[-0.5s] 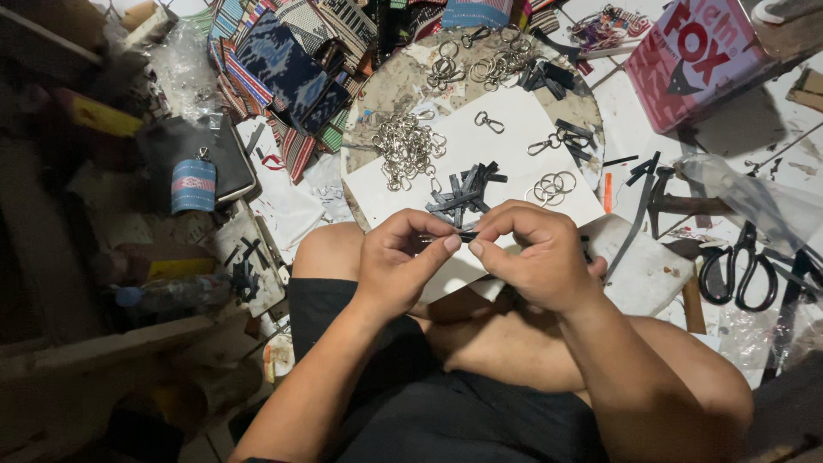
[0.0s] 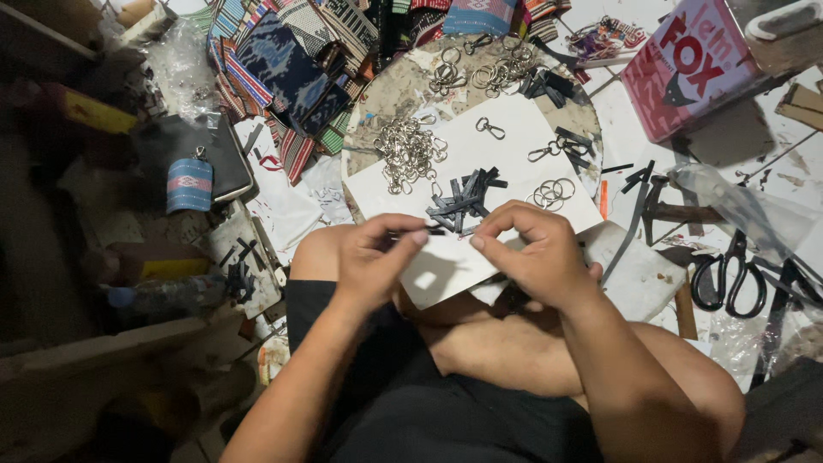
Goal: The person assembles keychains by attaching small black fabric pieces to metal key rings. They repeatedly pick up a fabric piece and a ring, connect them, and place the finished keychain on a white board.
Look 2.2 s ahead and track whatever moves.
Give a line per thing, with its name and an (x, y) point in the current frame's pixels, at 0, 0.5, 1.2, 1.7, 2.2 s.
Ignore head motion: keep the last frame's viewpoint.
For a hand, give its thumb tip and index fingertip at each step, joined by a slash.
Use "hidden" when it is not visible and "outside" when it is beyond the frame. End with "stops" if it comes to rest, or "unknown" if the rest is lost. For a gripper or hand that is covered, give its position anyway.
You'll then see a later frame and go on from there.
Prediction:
small black fabric strip: (435, 230) (341, 227) (344, 223) (340, 224) (454, 226)
metal key ring with clasp: hidden hidden hidden (474, 148) (483, 224)
left hand: (424, 233)/(418, 219) (335, 234)/(329, 226) (342, 229)/(335, 222) (334, 233)/(329, 226) (446, 241)/(431, 224)
right hand: (476, 239)/(484, 240) (500, 200)/(504, 189) (483, 99)/(480, 90) (488, 158)/(490, 146) (490, 233)/(506, 219)

